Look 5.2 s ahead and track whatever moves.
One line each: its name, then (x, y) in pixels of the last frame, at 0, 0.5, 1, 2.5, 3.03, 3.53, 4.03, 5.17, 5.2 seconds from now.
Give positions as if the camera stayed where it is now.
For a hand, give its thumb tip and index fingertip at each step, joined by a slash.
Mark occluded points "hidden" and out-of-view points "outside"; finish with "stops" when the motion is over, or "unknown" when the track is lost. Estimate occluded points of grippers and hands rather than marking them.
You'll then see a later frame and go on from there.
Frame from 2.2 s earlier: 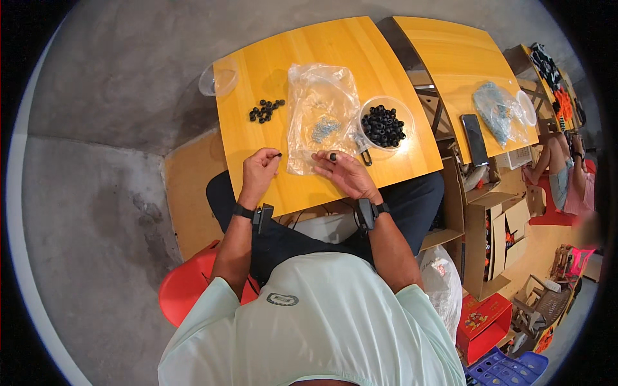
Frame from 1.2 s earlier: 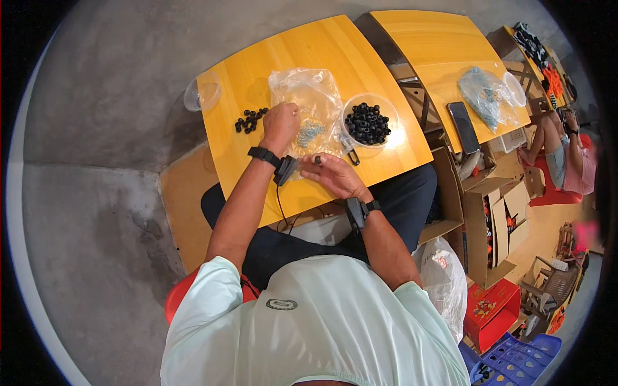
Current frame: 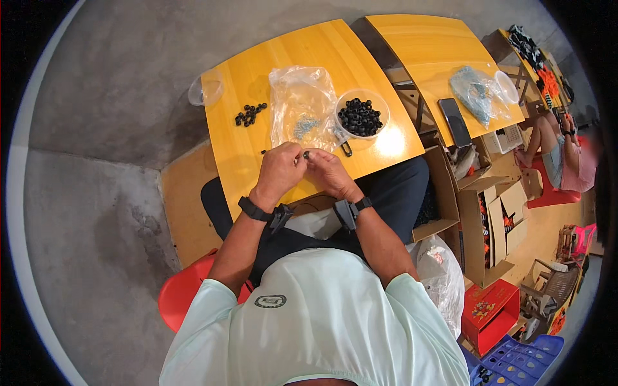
black plastic cap: (306, 154) (306, 182) (302, 187) (304, 186) (305, 189) (298, 191) stops
left hand: (302, 157)/(298, 156) (301, 183)/(296, 182) (290, 192)/(287, 190) (292, 195)/(291, 194) (299, 194)/(301, 191) (292, 199)/(293, 197) stops
right hand: (311, 154)/(301, 154) (310, 181)/(300, 183) (307, 184)/(299, 188) (310, 185)/(299, 188) (312, 187)/(300, 192) (303, 189)/(292, 193) (297, 189)/(287, 190) (299, 199)/(293, 194) (298, 200)/(292, 195)

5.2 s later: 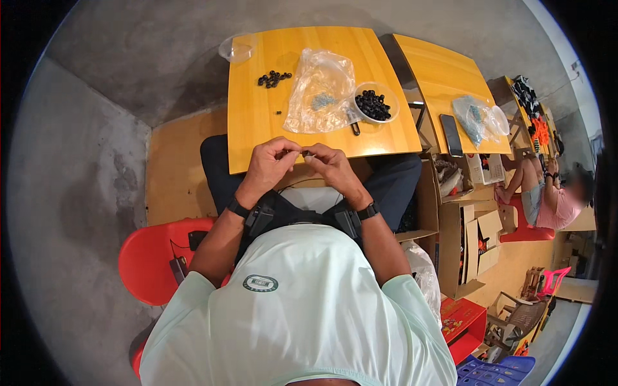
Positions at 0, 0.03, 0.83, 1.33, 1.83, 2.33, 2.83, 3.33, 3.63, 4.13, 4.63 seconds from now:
black plastic cap: (305, 152) (304, 153) (310, 153) (309, 154) (308, 156) (311, 156) (297, 175) (302, 175) (308, 172) (312, 151) (315, 151)
left hand: (298, 155)/(301, 153) (298, 154)/(301, 152) (304, 150)/(309, 148) (309, 153)/(317, 151) (309, 164)/(312, 153) (311, 162)/(310, 155) (307, 116)/(305, 119) (311, 129)/(307, 129) (307, 123)/(304, 124) (280, 116)/(280, 113) (297, 136)/(297, 136)
right hand: (306, 159)/(301, 154) (306, 159)/(300, 155) (314, 153)/(306, 151) (314, 155)/(304, 151) (315, 156)/(305, 154) (319, 155)/(310, 158) (305, 170)/(292, 174) (307, 172)/(296, 176) (316, 170)/(305, 174) (318, 152)/(309, 152) (320, 152)/(309, 153)

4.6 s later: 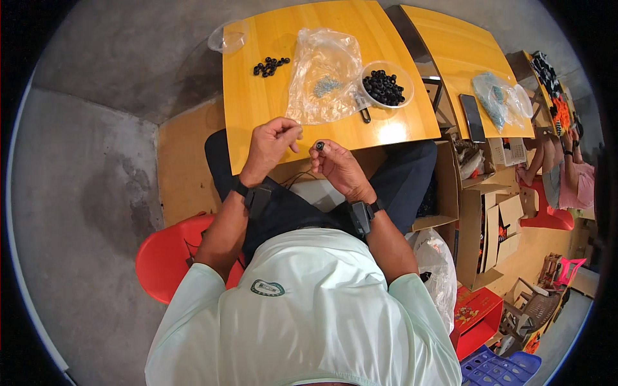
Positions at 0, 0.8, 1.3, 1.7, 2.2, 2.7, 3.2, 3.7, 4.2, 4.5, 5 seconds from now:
black plastic cap: (320, 146) (322, 147) (321, 149) (322, 150) (322, 152) (323, 154) (323, 156) (332, 154) (331, 156) hidden hidden
left hand: (298, 131)/(299, 130) (312, 148)/(315, 139) (313, 151)/(315, 146) (316, 156)/(319, 148) (317, 155)/(320, 147) (318, 156)/(326, 133) (323, 159)/(332, 140) (332, 160)/(341, 140) (329, 163)/(336, 156) stops
right hand: (326, 146)/(314, 148) (330, 147)/(318, 150) (327, 149)/(315, 152) (326, 151)/(315, 153) (324, 150)/(312, 154) (326, 147)/(311, 152) (332, 153)/(317, 159) (342, 151)/(324, 155) (339, 154)/(330, 165) (338, 152)/(325, 161) (338, 149)/(323, 152)

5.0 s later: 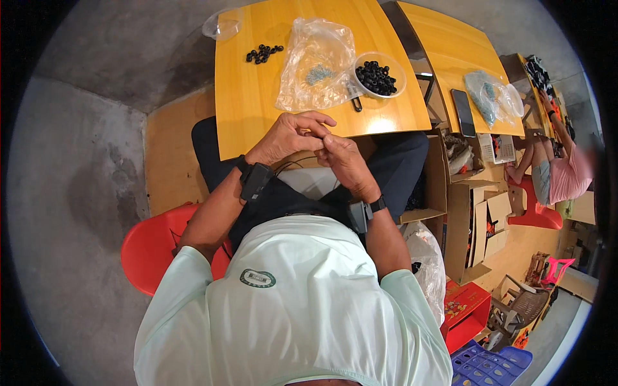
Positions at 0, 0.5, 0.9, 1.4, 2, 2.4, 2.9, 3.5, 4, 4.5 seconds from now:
black plastic cap: hidden hidden (317, 136) (321, 135) (334, 129) (342, 126) (353, 121) hidden hidden hidden
left hand: (320, 146)/(329, 139) (319, 145)/(327, 140) (319, 142)/(322, 138) (322, 141)/(328, 135) (333, 118)/(329, 125) (326, 124)/(328, 125) (295, 93)/(306, 103) (282, 99)/(285, 103) (258, 65)/(254, 64) (281, 59)/(277, 45)
right hand: (330, 135)/(314, 138) (328, 134)/(311, 141) (326, 136)/(309, 139) (330, 133)/(316, 136) (325, 121)/(313, 123) (313, 132)/(305, 131) (363, 118)/(346, 117) (449, 148)/(441, 140) (451, 162)/(445, 151) (403, 126)/(391, 119)

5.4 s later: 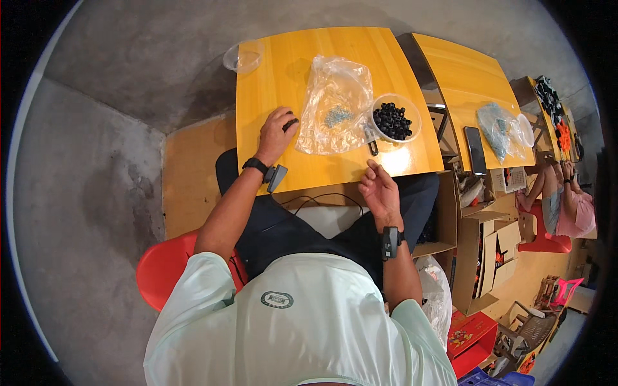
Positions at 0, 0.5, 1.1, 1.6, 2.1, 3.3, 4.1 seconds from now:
black plastic cap: hidden hidden (266, 137) (299, 160) (314, 173) (330, 152) (331, 152)
small black plastic plug: hidden hidden hidden hidden hidden (295, 135) (308, 146)
left hand: (296, 125)/(292, 119) (285, 138)/(284, 123) (268, 141)/(266, 132) (302, 164)/(299, 157) (313, 177)/(312, 169) (294, 141)/(295, 134) (307, 146)/(310, 144)
right hand: (381, 167)/(369, 162) (348, 149)/(333, 145) (348, 150)/(331, 144) (315, 161)/(308, 157) (319, 169)/(309, 173) (337, 152)/(329, 154) (337, 153)/(329, 155)

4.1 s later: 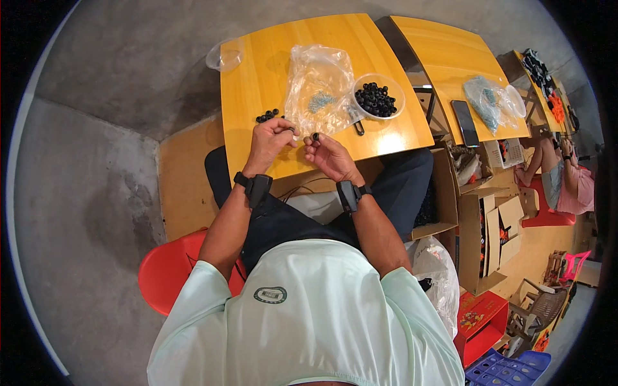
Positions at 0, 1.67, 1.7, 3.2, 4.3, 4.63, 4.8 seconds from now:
black plastic cap: (316, 136) (333, 131) stops
left hand: (292, 133)/(294, 130) (303, 101)/(303, 100) (303, 101)/(303, 100) (309, 100)/(309, 102) (304, 104)/(301, 101) (303, 100)/(300, 97) (294, 92)/(291, 91)
right hand: (322, 136)/(314, 139) (339, 130)/(330, 134) stops

